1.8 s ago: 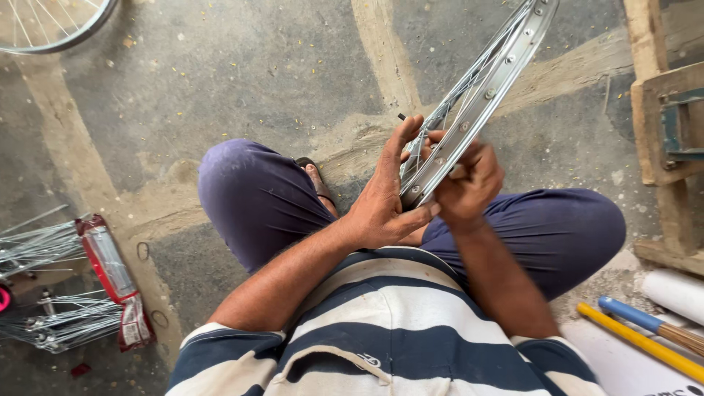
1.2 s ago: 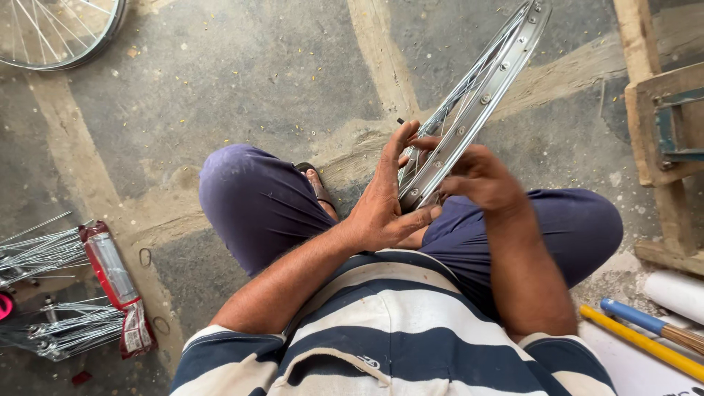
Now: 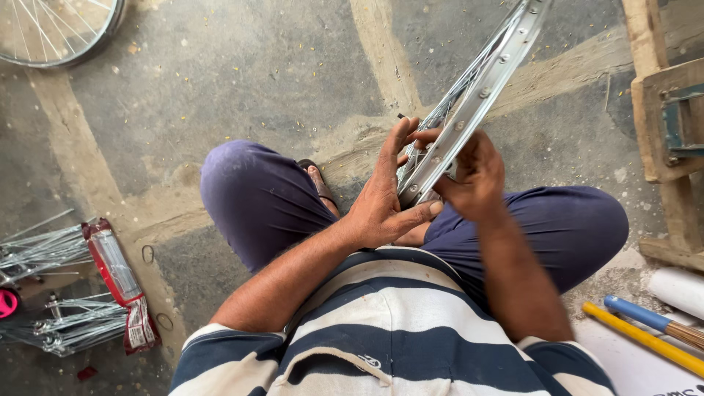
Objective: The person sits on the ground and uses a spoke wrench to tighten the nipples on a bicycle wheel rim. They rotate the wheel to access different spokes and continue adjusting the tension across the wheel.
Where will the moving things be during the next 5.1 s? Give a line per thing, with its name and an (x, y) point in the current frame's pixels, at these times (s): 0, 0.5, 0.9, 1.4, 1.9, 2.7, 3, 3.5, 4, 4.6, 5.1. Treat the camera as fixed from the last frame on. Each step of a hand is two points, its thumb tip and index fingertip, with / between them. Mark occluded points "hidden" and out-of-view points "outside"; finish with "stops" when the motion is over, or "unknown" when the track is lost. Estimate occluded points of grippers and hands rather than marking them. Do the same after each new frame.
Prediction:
silver spoked bicycle wheel: (471, 101) (463, 98) (467, 103) (457, 101) (468, 98) (466, 100) (460, 100) (462, 101) (463, 100) (446, 111) (447, 105)
left hand: (437, 209)/(399, 121) (434, 207)/(396, 120) (435, 208)/(397, 120) (457, 148)/(457, 46) (430, 196)/(417, 117) (434, 207)/(400, 119) (430, 205)/(396, 118) (431, 206)/(394, 117) (431, 206)/(396, 117) (457, 151)/(439, 58) (428, 177)/(421, 97)
right hand: (422, 171)/(442, 135) (444, 175)/(426, 146) (418, 156)/(443, 152) (444, 158)/(448, 134) (459, 145)/(445, 137) (421, 162)/(429, 137) (448, 173)/(448, 157) (422, 155)/(420, 133) (423, 156)/(432, 133) (437, 159)/(441, 163) (416, 179)/(402, 172)

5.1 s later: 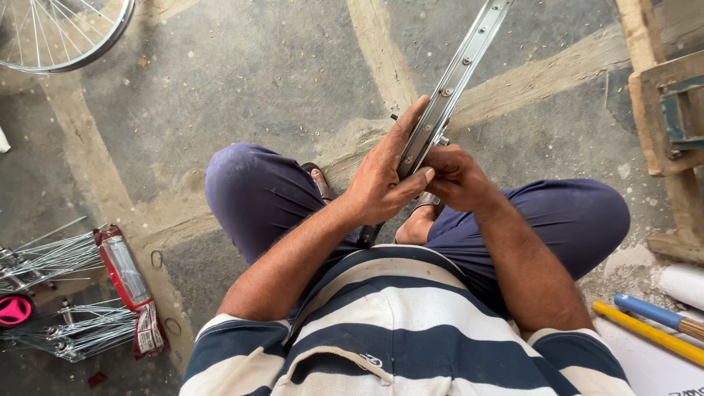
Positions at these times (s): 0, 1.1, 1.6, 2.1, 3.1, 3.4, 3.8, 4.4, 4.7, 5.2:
silver spoked bicycle wheel: (442, 106) (449, 101) (449, 96) (454, 98) (452, 98) (450, 102) (429, 106) (441, 98) (439, 96) (448, 87)
small metal spoke wrench: hidden hidden (437, 157) (444, 161) (442, 161) (444, 149) (447, 135) (425, 152) hidden hidden
left hand: (427, 176)/(417, 99) (425, 193)/(397, 116) (428, 193)/(395, 115) (427, 197)/(392, 116) (427, 198)/(392, 119) (438, 184)/(408, 93) (420, 156)/(412, 67) (410, 185)/(402, 117) (413, 190)/(386, 113) (422, 198)/(380, 115)
right hand: (416, 180)/(403, 173) (406, 151)/(413, 129) (416, 155)/(426, 129) (411, 151)/(424, 134) (416, 173)/(421, 135) (419, 166)/(435, 158) (438, 149)/(451, 140) (416, 162)/(423, 147) (436, 145)/(423, 134) (417, 169)/(424, 157)

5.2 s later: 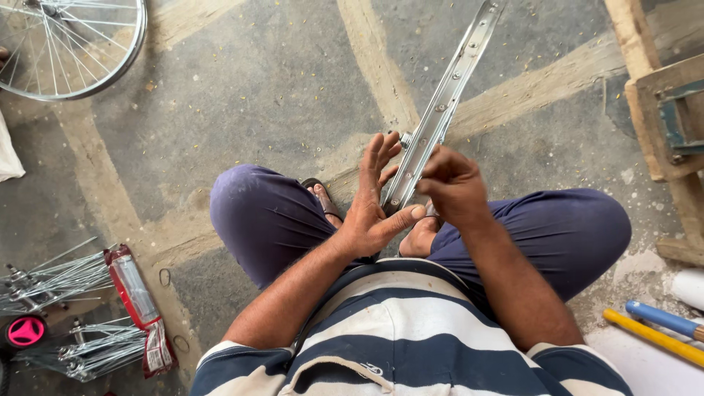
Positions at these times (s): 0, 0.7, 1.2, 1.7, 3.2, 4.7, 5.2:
silver spoked bicycle wheel: (439, 110) (435, 116) (441, 118) (442, 124) (439, 120) (440, 118) (432, 120)
right hand: (414, 188)/(420, 175) (429, 187)/(434, 158) (411, 193)/(393, 166) (414, 185)/(419, 150) (423, 181)/(428, 165) (410, 165)/(417, 143) (406, 176)/(422, 159)

